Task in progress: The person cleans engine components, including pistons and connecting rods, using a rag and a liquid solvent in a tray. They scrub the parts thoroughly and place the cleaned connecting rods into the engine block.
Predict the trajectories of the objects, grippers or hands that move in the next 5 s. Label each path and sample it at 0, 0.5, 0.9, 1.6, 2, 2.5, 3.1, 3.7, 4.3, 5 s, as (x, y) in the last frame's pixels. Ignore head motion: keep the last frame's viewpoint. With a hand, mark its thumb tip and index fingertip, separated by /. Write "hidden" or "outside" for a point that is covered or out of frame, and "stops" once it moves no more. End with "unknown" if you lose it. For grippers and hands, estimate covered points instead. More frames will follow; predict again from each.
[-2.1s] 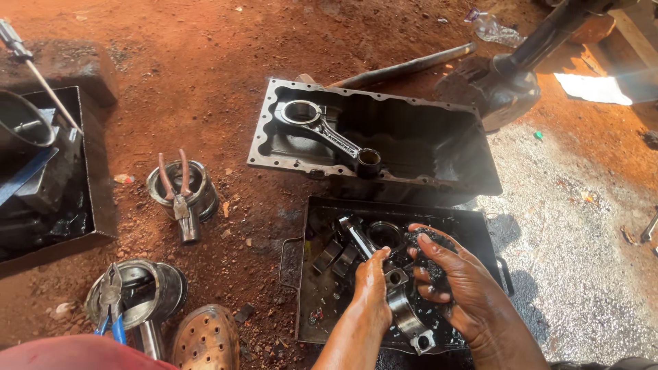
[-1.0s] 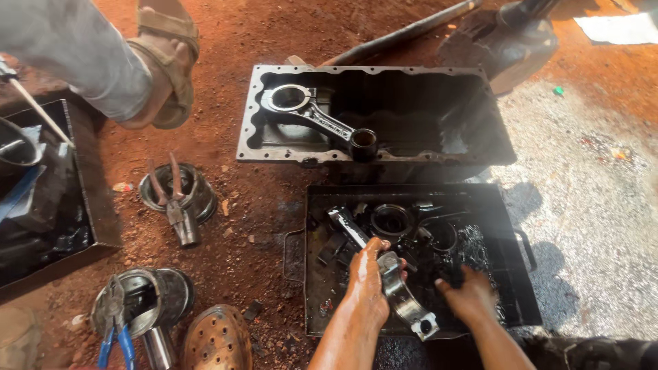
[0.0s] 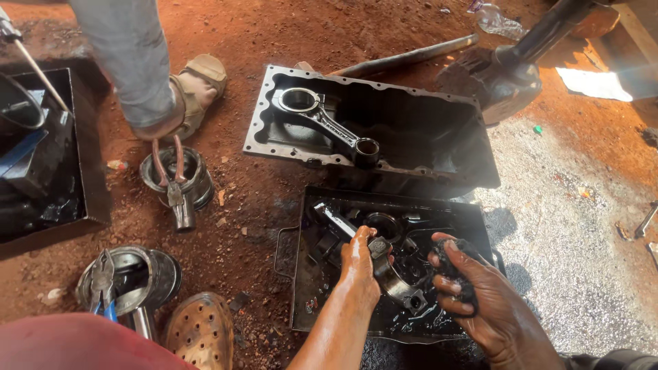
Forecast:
steel connecting rod: (366, 247) (367, 245) (365, 241) (360, 226) (350, 229) (360, 231) (403, 238) (375, 255) (367, 251) (347, 284)
black oily rag: (458, 269) (445, 275) (452, 265) (420, 284) (422, 262) (421, 271) (473, 261) (447, 312) (447, 312) hidden
curved bearing shell: hidden hidden hidden hidden hidden hidden hidden (438, 261) (419, 263) (381, 275)
left hand: (369, 228)/(376, 234) (370, 225)/(378, 230) (370, 225)/(368, 231) (387, 222)/(373, 220) (375, 233)/(371, 233) (380, 230)/(381, 244) (433, 238)/(424, 235) (365, 212)/(357, 216) (341, 214)/(345, 219) (329, 275)/(349, 303)
right hand: (450, 247)/(438, 242) (444, 241)/(436, 269) (438, 261)/(460, 262) (421, 285)/(432, 288) (406, 272)/(424, 270) (413, 275)/(419, 267) (476, 234)/(466, 234) (440, 263)/(432, 281) (428, 250)/(423, 248) (365, 258)/(376, 247)

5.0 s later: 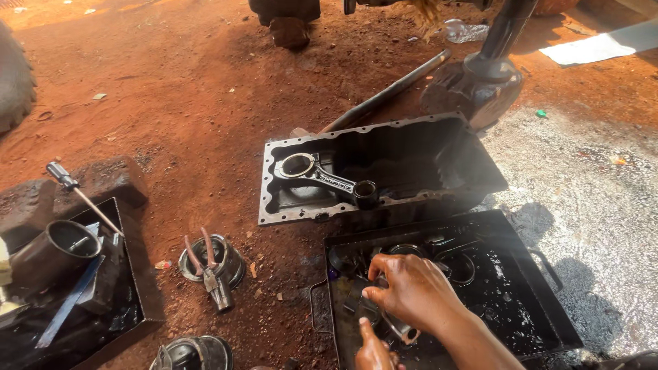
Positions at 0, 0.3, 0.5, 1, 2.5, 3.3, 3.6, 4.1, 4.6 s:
steel connecting rod: (378, 321) (370, 319) (367, 317) (374, 320) (383, 308) (389, 313) (388, 310) (386, 313) (379, 312)
curved bearing shell: (387, 308) (372, 297) (364, 290) (376, 322) (385, 314) (392, 321) (391, 319) stops
connecting rod cap: (424, 309) (424, 309) (424, 309) (430, 306) (419, 283) (421, 284) (414, 287) (402, 293) (386, 287)
left hand: (359, 316)/(387, 340) (327, 270)/(365, 272) (320, 263)/(353, 275) (330, 273)/(354, 300) (350, 260)/(366, 277) (364, 263)/(369, 294) (359, 262)/(366, 291) (356, 264)/(372, 284) (362, 258)/(376, 269)
right hand: (366, 296)/(377, 282) (344, 269)/(353, 261) (382, 248)/(380, 252) (406, 313)/(423, 322) (419, 314)/(408, 269) (425, 301)/(418, 278) (417, 305)/(414, 282) (403, 313)/(397, 287) (381, 305)/(384, 265)

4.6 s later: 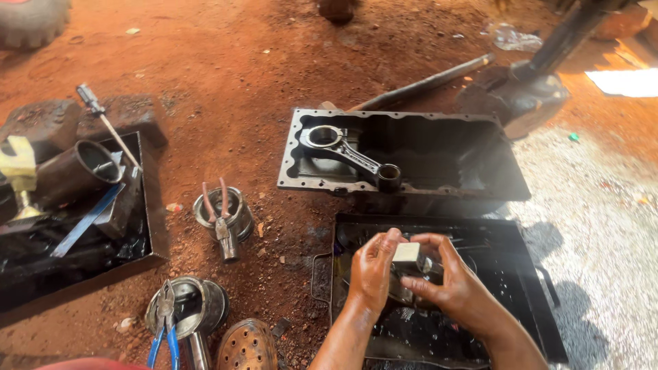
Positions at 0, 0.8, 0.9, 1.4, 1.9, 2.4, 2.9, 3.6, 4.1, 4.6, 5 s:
steel connecting rod: (401, 288) (405, 302) (403, 298) (402, 291) (399, 293) (403, 292) (394, 288) (404, 297) (428, 311) (420, 311) (414, 309)
black oily rag: hidden (457, 328) (457, 328) (444, 332) hidden hidden hidden (449, 334) stops
curved bearing shell: (405, 296) (402, 291) (399, 288) (390, 281) hidden hidden hidden (403, 294) (428, 303) (426, 300) (420, 297)
connecting rod cap: (417, 263) (417, 273) (412, 269) (400, 263) (400, 279) (411, 280) (401, 277) (419, 275) (447, 283) (436, 279) (428, 277)
steel rod bolt: hidden hidden hidden hidden hidden hidden hidden (449, 235) (454, 255) (433, 257) (429, 259)
left hand: (395, 233)/(404, 246) (408, 254)/(393, 251) (399, 250)/(385, 248) (383, 244)/(376, 244) (384, 256)/(379, 256) (398, 262)/(388, 257) (390, 264)/(378, 260) (405, 256)/(386, 259) (445, 273)/(414, 272) (445, 273)/(408, 265) (434, 271)/(402, 263)
right hand: (406, 280)/(413, 245) (457, 304)/(473, 299) (451, 322)/(462, 310) (428, 336)/(430, 318) (429, 262)/(428, 262) (386, 258)/(378, 253) (386, 271)/(374, 253) (469, 237)/(456, 231) (481, 246)/(461, 248) (454, 255)/(433, 251) (440, 275)/(425, 248)

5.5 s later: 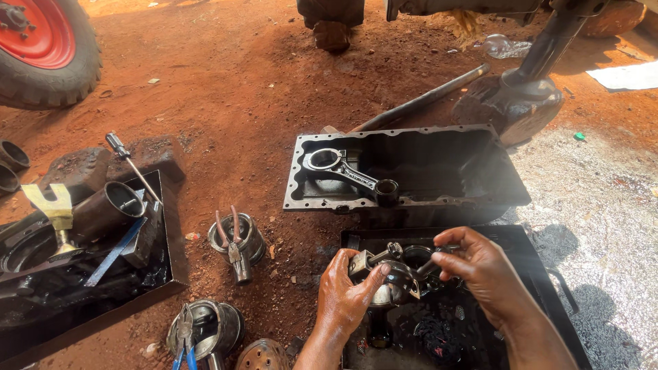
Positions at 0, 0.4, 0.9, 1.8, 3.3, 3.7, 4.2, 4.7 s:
steel rod bolt: (383, 255) (381, 253) (373, 247) (372, 257) (375, 258) stops
steel rod bolt: (432, 264) (422, 278) (410, 280) hidden (427, 278) stops
left hand: (389, 267)/(369, 265) (384, 263)/(365, 261) (376, 260)/(358, 258) (385, 269)/(364, 260) (389, 273)/(369, 261) stops
right hand: (432, 259)/(432, 245) (434, 260)/(438, 259) (411, 268)/(409, 265) (382, 260)/(379, 252) (429, 253)/(425, 265) (422, 274)/(427, 282) (425, 280)/(421, 275) (424, 272)/(432, 284)

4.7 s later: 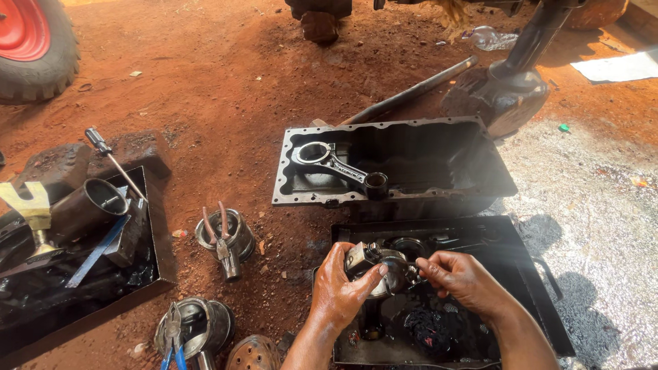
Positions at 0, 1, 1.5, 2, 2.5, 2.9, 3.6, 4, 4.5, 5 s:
steel rod bolt: (371, 252) (376, 250) (378, 250) (383, 248) (383, 247) (383, 248) (381, 251) (389, 249) (383, 250) (366, 247)
left hand: (387, 270)/(365, 258) (391, 271)/(368, 257) (391, 271)/(367, 256) (397, 273)/(370, 258) (388, 273)/(372, 259) (381, 274)/(369, 255) (375, 276)/(367, 256) (378, 277)/(370, 256) (374, 276)/(367, 255) (362, 268)/(352, 250)
right hand: (417, 265)/(425, 278) (382, 255)/(380, 247) (384, 255)/(381, 241) (379, 249)/(384, 249) (382, 252)/(384, 249) (383, 251)/(388, 253) (385, 255)/(386, 251) (380, 250)/(388, 250) (381, 251)/(383, 249) (393, 302)/(389, 292)

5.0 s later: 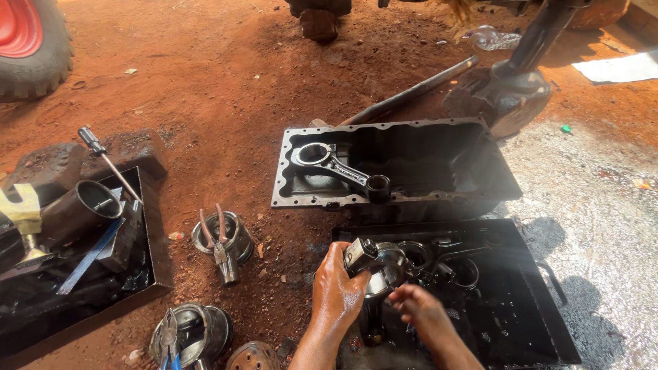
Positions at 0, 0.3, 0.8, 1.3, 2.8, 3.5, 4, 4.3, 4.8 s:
steel connecting rod: (372, 302) (366, 292) (338, 207) (329, 184) (338, 189) stops
curved bearing shell: (376, 284) (362, 275) (326, 195) (311, 173) stops
connecting rod cap: (385, 255) (366, 241) (320, 157) (305, 148) (294, 151) stops
steel rod bolt: (369, 249) (345, 232) hidden hidden hidden hidden hidden hidden hidden
oily connecting rod with cap: (432, 252) (432, 252) (432, 252) (432, 252) (445, 252) (430, 263) (397, 291) (403, 286) (401, 276)
left hand: (365, 271)/(355, 252) (344, 252)/(333, 241) (286, 174)/(265, 178) (314, 211)/(313, 213) (402, 270)/(399, 275) (432, 252)/(413, 228) (405, 261)/(392, 265) (412, 254)/(385, 248) (403, 240)/(379, 241)
right hand: (395, 303)/(390, 293) (358, 310)/(374, 293) (324, 219)/(348, 202) (313, 185)/(328, 169) (437, 256)/(460, 270) (453, 261)/(450, 278) (416, 291)/(393, 313) (425, 274)/(410, 303) (426, 275)/(426, 281)

